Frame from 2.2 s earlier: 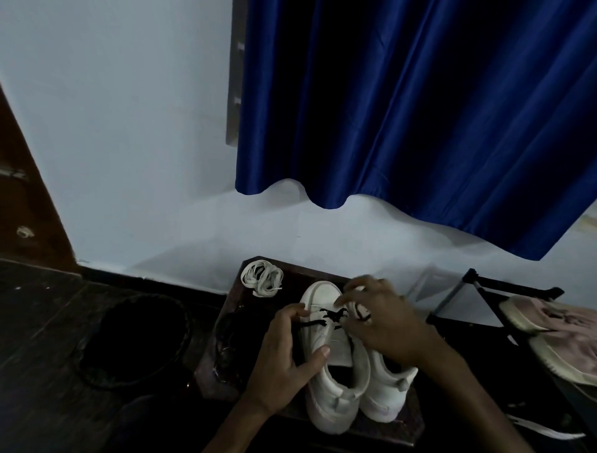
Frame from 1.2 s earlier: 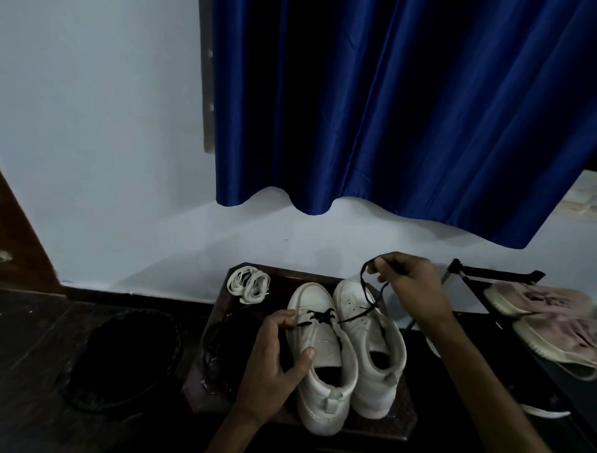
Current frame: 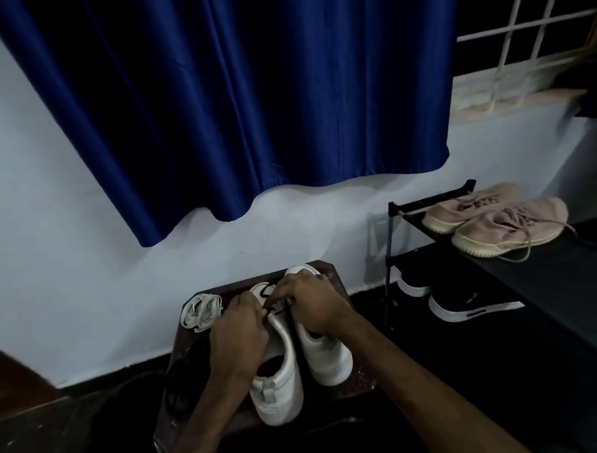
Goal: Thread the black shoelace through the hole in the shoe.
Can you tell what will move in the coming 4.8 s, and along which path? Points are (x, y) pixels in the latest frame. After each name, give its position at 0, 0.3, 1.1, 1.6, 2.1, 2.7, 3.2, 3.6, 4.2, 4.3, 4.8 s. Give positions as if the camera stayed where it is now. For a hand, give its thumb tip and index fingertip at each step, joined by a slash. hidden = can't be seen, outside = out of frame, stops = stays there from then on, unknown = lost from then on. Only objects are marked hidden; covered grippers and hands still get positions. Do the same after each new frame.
black shoelace: (268, 301) (258, 312) (267, 300) (235, 309) (269, 307) (252, 313) (262, 312) (272, 308) (251, 296) (248, 298) (249, 304)
white sneaker: (275, 360) (272, 355) (272, 356) (270, 354) (271, 356) (269, 353) (269, 353) (270, 355) (268, 336) (268, 340) (265, 342)
left hand: (257, 311)/(258, 308) (228, 311)/(234, 308) (262, 301)/(261, 302) (200, 283)/(199, 280) (267, 310)/(260, 309) (214, 299)/(213, 307) (246, 298)/(253, 298) (260, 307)/(261, 311) (235, 292)/(241, 298) (226, 292)/(235, 299) (202, 292)/(210, 296)
right hand: (296, 304)/(265, 305) (295, 302)/(263, 306) (298, 302)/(264, 301) (294, 301)/(263, 307) (294, 301)/(264, 306) (295, 299)/(267, 276) (293, 294)/(280, 293) (290, 291)/(279, 288) (281, 304)/(258, 280) (280, 309)/(254, 293) (281, 313)/(253, 305)

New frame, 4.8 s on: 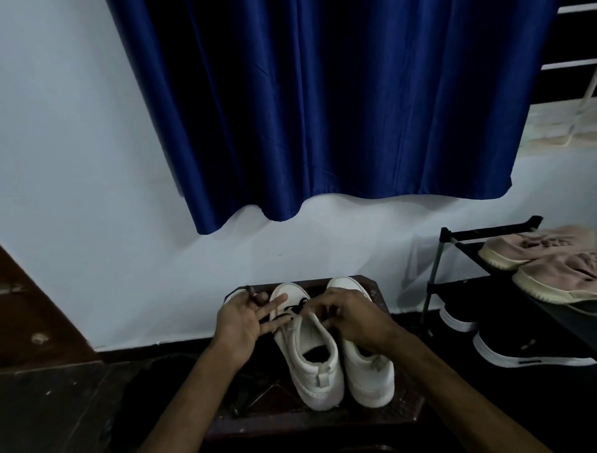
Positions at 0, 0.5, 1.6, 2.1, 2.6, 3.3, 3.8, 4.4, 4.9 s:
black shoelace: (295, 308) (293, 310) (295, 308) (295, 310) (298, 308) (311, 307) (298, 308) (292, 313) (329, 283)
left hand: (254, 289)/(262, 294) (274, 312)/(272, 309) (291, 338)/(271, 341) (298, 339)/(285, 326) (305, 346)/(300, 312) (305, 347)/(303, 330) (298, 339)/(287, 322) (298, 339)/(290, 335) (299, 343)/(291, 334)
right hand: (326, 323)/(300, 310) (313, 313)/(313, 311) (304, 287)/(297, 283) (307, 315)/(302, 311) (307, 296)/(299, 287) (322, 274)/(317, 283) (304, 296)/(307, 302) (310, 310)/(305, 311) (366, 228)/(369, 229)

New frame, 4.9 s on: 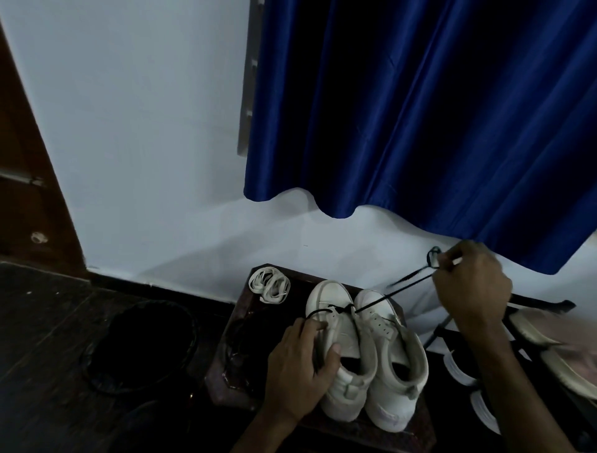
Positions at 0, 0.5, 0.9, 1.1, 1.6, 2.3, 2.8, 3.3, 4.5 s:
black shoelace: (382, 297) (367, 310) (371, 304) (367, 305) (369, 309) (361, 306) (366, 304) (356, 306) (352, 311)
left hand: (339, 345)/(329, 333) (338, 344)/(342, 316) (345, 308)/(343, 303) (351, 310)/(346, 306) (344, 310)/(347, 301) (344, 299)/(353, 293) (348, 302)/(353, 301) (348, 293)/(349, 287) (342, 300)/(350, 300)
right hand: (441, 259)/(446, 261) (388, 299)/(396, 300) (358, 310)/(365, 322) (360, 325)/(365, 324) (360, 328)/(380, 334) (365, 327)/(383, 333) (367, 327)/(380, 331) (368, 327)/(385, 335) (362, 320)/(367, 328)

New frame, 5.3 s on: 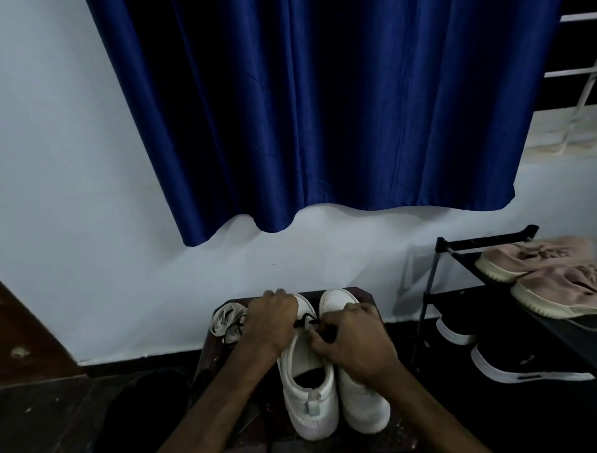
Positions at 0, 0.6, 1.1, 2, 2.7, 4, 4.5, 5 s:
black shoelace: (302, 320) (305, 319) (280, 324) (281, 325) (278, 327) (283, 327) (311, 312) (283, 326)
white sneaker: (307, 369) (308, 369) (304, 367) (299, 369) stops
left hand: (287, 313)/(289, 304) (299, 314)/(302, 312) (259, 304)/(252, 309) (283, 354)/(273, 348) (288, 359)/(284, 324) (288, 361)/(293, 331) stops
right hand: (307, 331)/(329, 341) (306, 331)/(325, 341) (309, 331)/(333, 342) (302, 327)/(290, 324) (294, 317)/(289, 320) (296, 323)/(297, 323) (341, 271)/(339, 265) (297, 320)/(293, 319)

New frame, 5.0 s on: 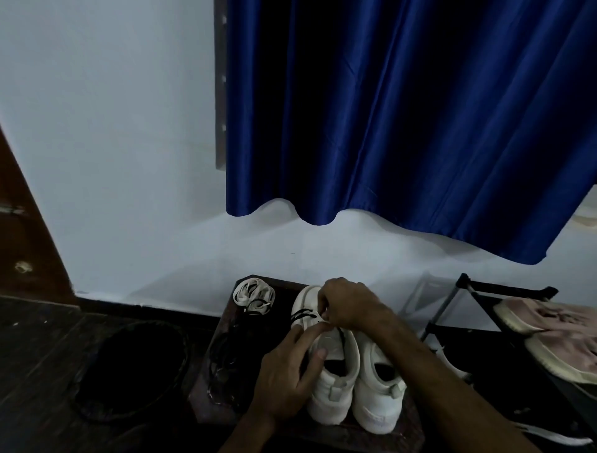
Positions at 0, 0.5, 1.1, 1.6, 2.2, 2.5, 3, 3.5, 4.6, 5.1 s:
black shoelace: (310, 314) (345, 299) (329, 313) (355, 308) (322, 301) (347, 307) (318, 300) (351, 308) (305, 278) (298, 309)
left hand: (324, 345)/(331, 321) (322, 346)/(330, 325) (324, 348)/(333, 325) (329, 309)/(330, 314) (285, 276)/(276, 271) (334, 309)/(331, 303) (290, 264)/(291, 261) (329, 303)/(335, 303) (300, 247)/(298, 249) (274, 311)/(268, 300)
right hand: (326, 312)/(321, 310) (381, 270)/(381, 261) (334, 310)/(345, 319) (333, 342)/(342, 332) (350, 353)/(349, 342) (347, 356)/(350, 350) (347, 356)/(354, 352) (346, 348)/(346, 313) (348, 359)/(354, 348) (334, 310)/(335, 305)

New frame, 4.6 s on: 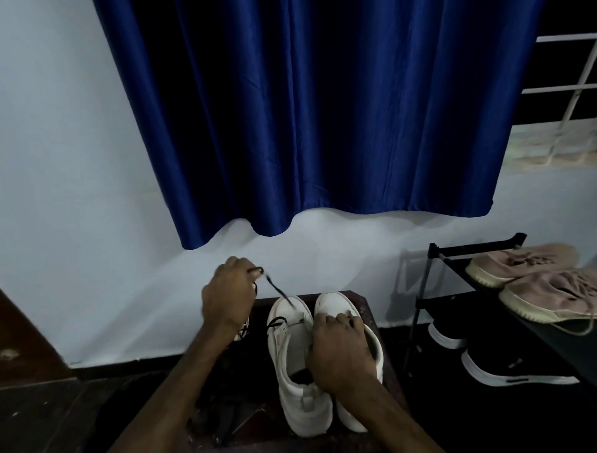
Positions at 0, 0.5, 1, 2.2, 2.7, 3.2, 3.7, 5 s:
black shoelace: (264, 294) (265, 327) (278, 318) (286, 282) (276, 313) (303, 287) (287, 281) (201, 307)
white sneaker: (298, 367) (298, 369) (291, 367) (288, 369) (291, 368) (290, 369) (291, 370) (284, 375)
left hand: (251, 265)/(251, 267) (241, 336)/(234, 325) (283, 360)/(280, 338) (283, 360)/(282, 331) (284, 359)/(283, 331) (285, 361)/(286, 332) (286, 360)/(287, 332) (145, 392)/(150, 378)
right hand: (321, 363)/(324, 351) (294, 319)/(298, 313) (293, 313)/(289, 313) (321, 244)/(315, 244) (285, 318)/(284, 318) (319, 254)/(324, 256) (297, 263)/(291, 264) (217, 285)/(221, 281)

